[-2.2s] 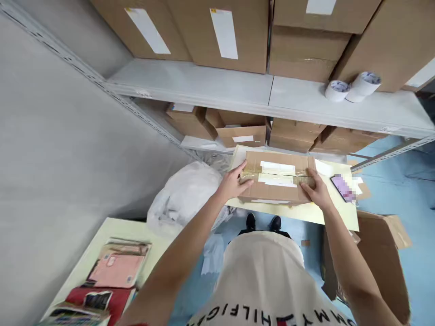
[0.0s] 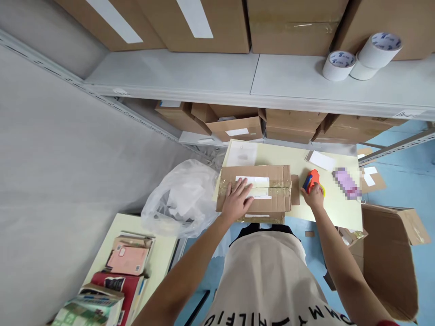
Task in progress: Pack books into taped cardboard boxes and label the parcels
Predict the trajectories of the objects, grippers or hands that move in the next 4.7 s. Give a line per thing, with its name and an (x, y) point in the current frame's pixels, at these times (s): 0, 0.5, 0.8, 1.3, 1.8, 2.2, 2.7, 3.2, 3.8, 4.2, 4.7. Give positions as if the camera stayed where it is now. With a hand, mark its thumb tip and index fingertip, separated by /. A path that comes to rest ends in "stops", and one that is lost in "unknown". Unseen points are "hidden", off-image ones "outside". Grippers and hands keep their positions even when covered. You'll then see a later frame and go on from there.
cardboard box with white labels: (256, 191) (253, 193) (250, 198) (245, 200) (245, 200) (245, 200) (245, 200) (255, 195) (253, 189) stops
blue and orange tape dispenser: (313, 183) (311, 171) (266, 187) (267, 191) (265, 195) (259, 198) (257, 199) (286, 194) (306, 186) (321, 184) (307, 181)
left hand: (251, 196)/(253, 185) (252, 197)/(254, 186) (252, 196)/(253, 186) (263, 179)/(262, 184) (210, 181)/(212, 187) (223, 186)/(223, 186) (238, 195)/(221, 172) (246, 212)/(232, 177) (294, 213)/(284, 176) (291, 208)/(288, 178) (301, 210)/(291, 187)
right hand: (302, 186)/(312, 182) (328, 171)/(322, 168) (278, 170)/(286, 176) (281, 174)/(289, 179) (279, 181)/(289, 187) (274, 181)/(285, 186) (275, 181)/(284, 187) (295, 177)/(311, 186) (303, 177)/(311, 186) (311, 183)/(324, 187) (301, 180)/(308, 182)

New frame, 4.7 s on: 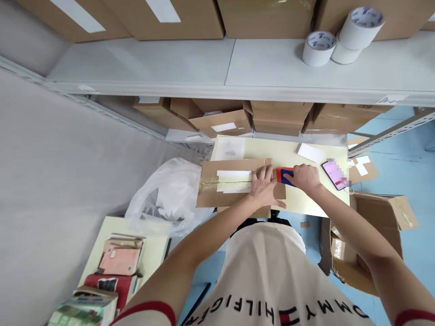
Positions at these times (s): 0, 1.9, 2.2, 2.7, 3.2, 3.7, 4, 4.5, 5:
cardboard box with white labels: (237, 185) (243, 188) (245, 188) (248, 187) (244, 193) (250, 194) (251, 191) (252, 190) (252, 201)
blue and orange tape dispenser: (287, 177) (313, 197) stops

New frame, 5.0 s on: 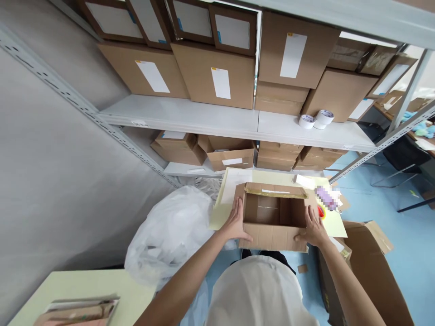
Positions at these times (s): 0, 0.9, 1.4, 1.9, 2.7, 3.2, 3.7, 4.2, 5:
cardboard box with white labels: (274, 215) (296, 201) (292, 200) (288, 197) (277, 201) (272, 200) (271, 199) (271, 200) (275, 198)
white wrapped book: (235, 182) (235, 182) (235, 181) (232, 178) (262, 167) (282, 192) (276, 195) (273, 193) (273, 193)
left hand: (252, 240)/(240, 198) (263, 225)/(255, 196) (230, 199)/(222, 196) (227, 197)/(225, 193) (232, 186)/(229, 181) (257, 193)/(262, 191) (261, 200)/(264, 189) unknown
right hand: (294, 231)/(304, 205) (263, 216)/(252, 201) (261, 215)/(255, 206) (258, 216)/(250, 206) (291, 212)/(307, 195) (290, 213)/(302, 196) (290, 213)/(301, 196) (301, 198)/(303, 191) (299, 178)/(299, 170)

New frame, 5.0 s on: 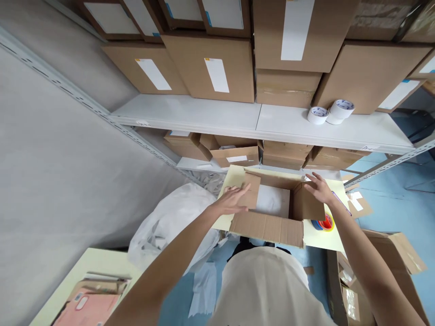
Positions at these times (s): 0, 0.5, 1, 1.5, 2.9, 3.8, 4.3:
cardboard box with white labels: (273, 206) (270, 200) (272, 195) (271, 194) (271, 197) (263, 207) (260, 207)
blue and orange tape dispenser: (324, 223) (324, 223) (324, 223) (324, 223) (320, 213) (273, 196) (276, 198)
left hand: (250, 210)/(251, 185) (249, 184)/(255, 171) (240, 210)/(246, 193) (244, 191)/(241, 178) (263, 206)/(263, 189) (258, 214)/(259, 199) (266, 192)/(265, 196)
right hand: (304, 184)/(306, 174) (305, 217)/(295, 204) unknown

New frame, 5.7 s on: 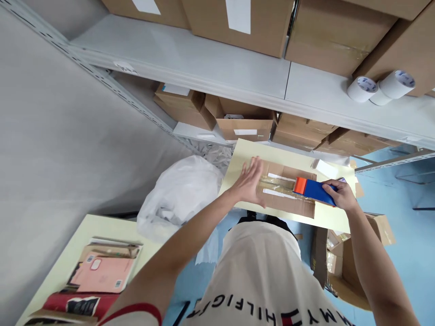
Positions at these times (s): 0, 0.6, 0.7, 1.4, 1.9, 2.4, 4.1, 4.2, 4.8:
cardboard box with white labels: (284, 189) (280, 189) (280, 189) (283, 187) (282, 185) (278, 183) (278, 176) (278, 176) (286, 173)
blue and orange tape dispenser: (315, 190) (341, 194) (334, 194) (344, 197) (333, 189) (332, 201) (329, 205) (329, 205) (332, 202)
left hand: (268, 198)/(262, 162) (263, 200)/(271, 165) (266, 201)/(271, 167) (313, 209)/(313, 186) (318, 205)/(312, 195) (277, 186)/(270, 168) (255, 169)/(255, 164) (254, 169)/(253, 162) (296, 184)/(298, 172)
right hand: (321, 185)/(320, 188) (341, 190)/(339, 193) (339, 191)/(336, 194) (340, 193)/(338, 197) (331, 190)/(331, 190) (323, 208)/(321, 202) (302, 187)/(302, 178) (302, 187)/(303, 178) (318, 204)/(321, 201)

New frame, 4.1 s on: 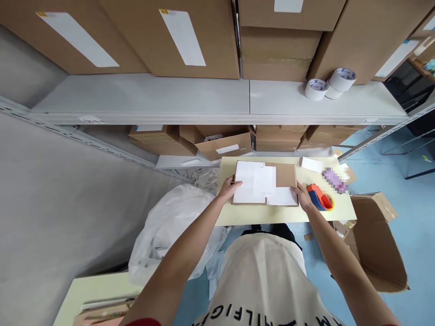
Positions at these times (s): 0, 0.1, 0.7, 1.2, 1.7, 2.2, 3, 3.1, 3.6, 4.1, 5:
cardboard box with white labels: (265, 183) (265, 183) (271, 178) (281, 174) (290, 175) (293, 182) (281, 183) (280, 184) (279, 174) (279, 171) (271, 186)
blue and orange tape dispenser: (319, 197) (319, 197) (323, 193) (321, 194) (322, 198) (310, 218) (296, 221) (296, 220) (294, 180) (291, 172) (296, 219)
left hand: (242, 182)/(241, 177) (241, 183)/(239, 175) (284, 186)/(284, 174) (294, 191)/(293, 186) (317, 185)/(313, 187) (293, 184)/(291, 184) unknown
right hand: (292, 187)/(290, 178) (291, 187)/(291, 178) (312, 199)/(315, 195) (313, 204)/(315, 205) (322, 206)/(318, 209) (309, 215)/(302, 227) (297, 217)/(292, 232) (296, 216)/(292, 230) (291, 178)/(286, 182) (289, 177)/(286, 171) (297, 230)/(299, 212)

